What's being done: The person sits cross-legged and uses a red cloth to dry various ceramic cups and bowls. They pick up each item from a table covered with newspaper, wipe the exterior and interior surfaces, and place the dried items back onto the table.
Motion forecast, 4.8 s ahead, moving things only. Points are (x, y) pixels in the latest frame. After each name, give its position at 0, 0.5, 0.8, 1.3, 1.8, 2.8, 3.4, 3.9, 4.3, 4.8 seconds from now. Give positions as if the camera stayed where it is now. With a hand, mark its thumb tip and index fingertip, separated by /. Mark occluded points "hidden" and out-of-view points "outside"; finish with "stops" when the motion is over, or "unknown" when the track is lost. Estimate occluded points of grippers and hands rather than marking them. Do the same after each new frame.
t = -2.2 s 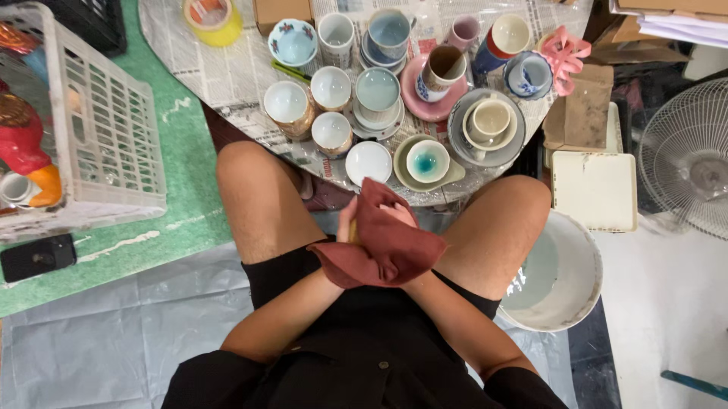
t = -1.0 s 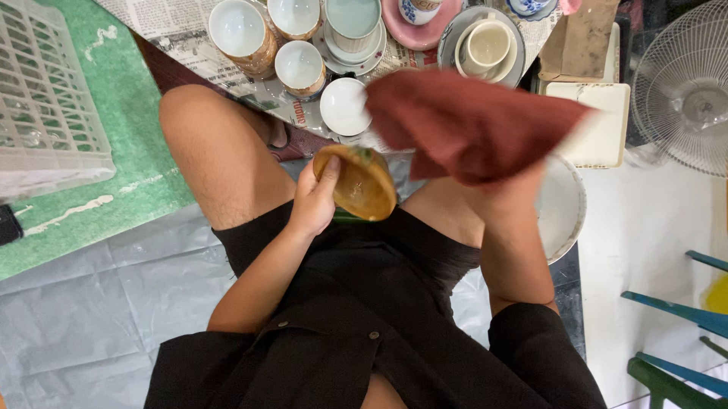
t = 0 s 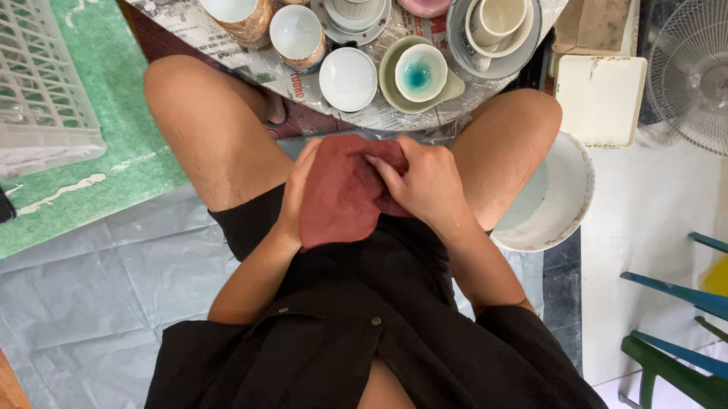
red cloth: (345, 187) (362, 180) (363, 157) (371, 155) (382, 174) (372, 200) (359, 192) (371, 172) (374, 178) (367, 170)
amber-brown shallow dish: hidden hidden hidden hidden (347, 176) (344, 191) (325, 179) (357, 138) (340, 165) (356, 133)
left hand: (351, 183)/(352, 147) (358, 199)/(327, 105) (337, 148)/(354, 117) (357, 174)/(348, 123) (367, 225)/(341, 130) (334, 193)/(351, 157) (329, 166)/(336, 138) (328, 150)/(328, 120) (333, 177)/(328, 163) (330, 144)/(334, 136)
right hand: (373, 162)/(392, 151) (390, 151)/(394, 135) (381, 148)/(384, 124) (404, 134)/(404, 118) (366, 183)/(385, 106) (382, 169)/(379, 156) (372, 162)/(380, 145) (382, 161)/(393, 130) (385, 165)/(385, 143) (372, 160)/(388, 137)

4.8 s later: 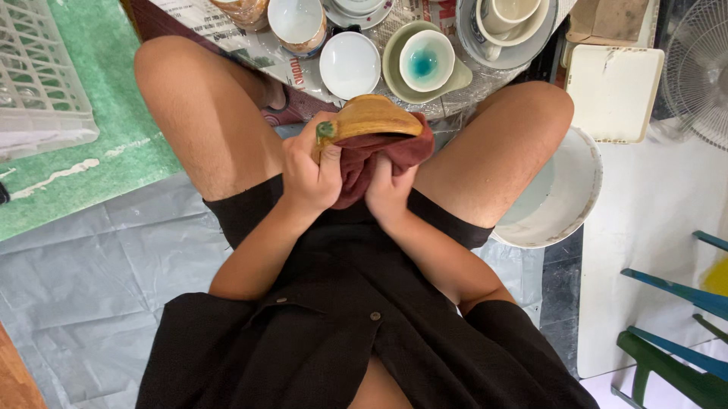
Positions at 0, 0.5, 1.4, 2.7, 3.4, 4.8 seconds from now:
red cloth: (375, 159) (332, 169) (338, 203) (332, 166) (359, 166) (522, 317)
amber-brown shallow dish: (370, 119) (319, 102) outside outside stops
left hand: (341, 130)/(346, 122) (287, 105)/(294, 99) outside outside outside (530, 221)/(574, 229)
right hand: (382, 148)/(399, 124) (347, 167)/(349, 144) (322, 183)/(329, 180) (320, 138)/(319, 150) (355, 131)/(339, 149) (517, 294)/(501, 277)

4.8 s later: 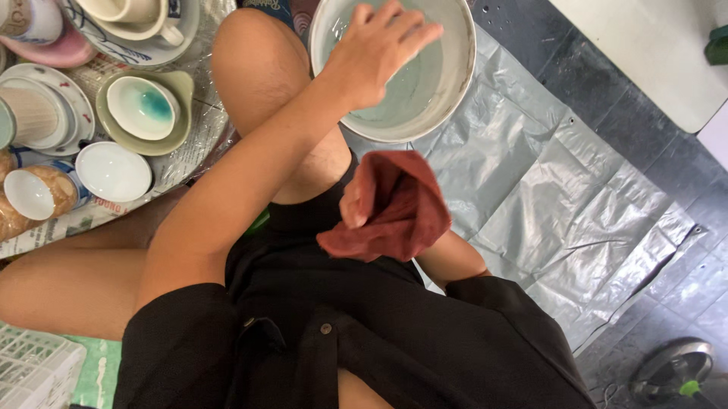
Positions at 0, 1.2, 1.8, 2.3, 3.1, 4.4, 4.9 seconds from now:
red cloth: (392, 208) (251, 94) (140, 50) (157, 198) (203, 183) (225, 153) (165, 232)
light blue floral bowl: hidden (230, 131) (198, 122) (216, 157) (244, 210) (203, 217) hidden
left hand: (393, 68)/(427, 29) (208, 160)/(200, 94) (145, 177)/(187, 102) (174, 214)/(185, 145) (180, 227)/(194, 161) (175, 265)/(161, 190) (155, 237)/(177, 177)
right hand: (353, 200)/(338, 194) (264, 142)/(249, 131) (135, 106)/(76, 63) (225, 259)/(176, 220) (258, 220)/(238, 214) (264, 221)/(235, 193) (211, 233)/(207, 227)

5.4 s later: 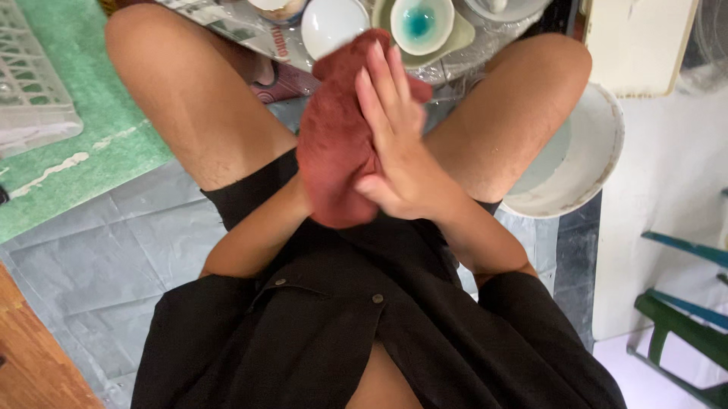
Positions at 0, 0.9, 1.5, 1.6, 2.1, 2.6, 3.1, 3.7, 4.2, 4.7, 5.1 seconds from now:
red cloth: (339, 136) (359, 77) outside outside (353, 29) (326, 50) (349, 20) outside (347, 1) (331, 27) (367, 48)
light blue floral bowl: hidden (322, 108) outside outside (336, 94) (325, 78) (313, 60) (326, 50) (343, 5) outside outside
left hand: (338, 141)/(372, 93) (314, 110)/(335, 81) outside outside/(390, 10) (366, 90)/(364, 1) (304, 63)/outside (312, 30)/outside (340, 92)/outside (357, 66)/(361, 11) (350, 34)/outside (368, 60)/outside
right hand: (356, 176)/(367, 83) (351, 158)/(347, 133) (375, 44)/(373, 28) (365, 38)/(358, 27) (359, 84)/(355, 69) (361, 74)/(350, 70) (351, 77)/(343, 63) (357, 76)/(353, 46) (377, 61)/(373, 47) (372, 62)/(365, 59) (383, 59)/(378, 62)

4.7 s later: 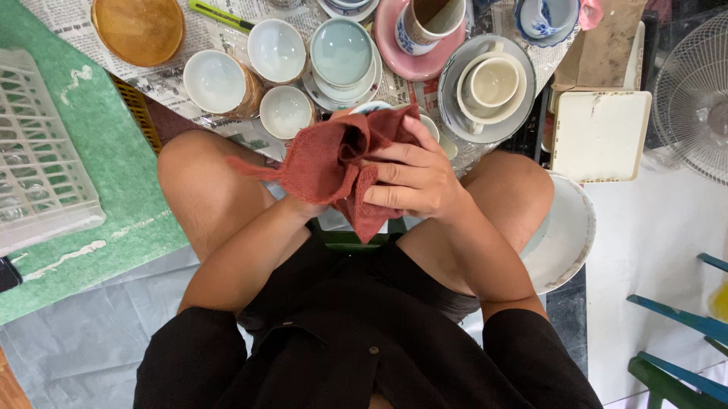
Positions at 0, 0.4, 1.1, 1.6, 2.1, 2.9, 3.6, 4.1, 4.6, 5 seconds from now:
red cloth: (341, 165) (372, 182) (371, 168) (403, 161) (388, 168) (403, 157) (390, 166) (393, 153) (412, 146) (400, 166)
light blue floral bowl: (370, 110) (348, 150) (328, 141) (367, 152) (353, 171) (360, 157) (353, 159) (370, 131) (375, 127) (372, 137)
left hand: (358, 172)/(361, 113) (373, 197)/(352, 119) (348, 169)/(364, 108) (386, 186)/(377, 122) (351, 172)/(376, 128) (386, 209)/(359, 132) (356, 204)/(357, 119) (375, 160)/(349, 88) (373, 158)/(342, 93) (349, 156)/(348, 109)
right hand: (376, 194)/(371, 192) (385, 191)/(382, 194) (383, 211)/(376, 152) (405, 151)/(405, 127) (379, 163)/(390, 122) (388, 146)/(384, 99) (368, 163)/(399, 127) (397, 144)/(413, 118) (382, 162)/(425, 116) (396, 151)/(426, 129)

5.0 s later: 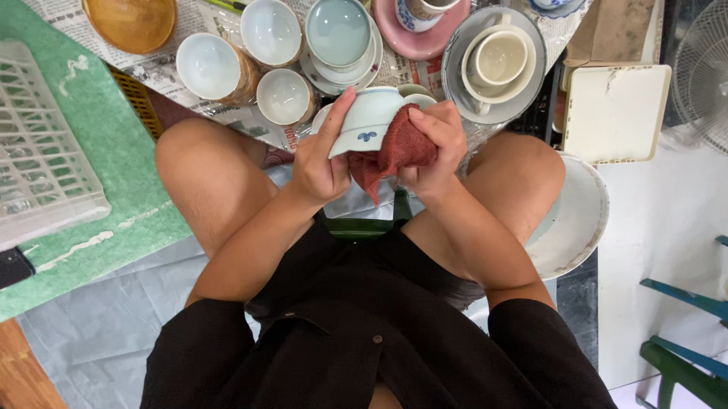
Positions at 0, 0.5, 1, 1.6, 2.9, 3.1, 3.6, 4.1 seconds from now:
red cloth: (396, 150) (382, 162) (420, 111) (363, 131) (337, 147) (347, 147) (371, 173) (377, 147)
light blue floral bowl: (366, 120) (350, 136) (366, 109) (336, 109) (313, 95) (321, 110) (329, 154) (336, 128)
left hand: (344, 142)/(340, 92) (357, 149)/(329, 84) (377, 174)/(338, 75) (310, 119)/(347, 87) (278, 95)/(365, 91) (286, 127)/(349, 94) (343, 212)/(330, 106) (344, 169)/(353, 80)
right hand: (391, 135)/(421, 110) (375, 150)/(398, 122) (404, 94)/(393, 74) (345, 169)/(357, 127) (357, 153)/(354, 134) (353, 165)/(352, 147) (356, 181)/(358, 169) (361, 160)/(371, 147)

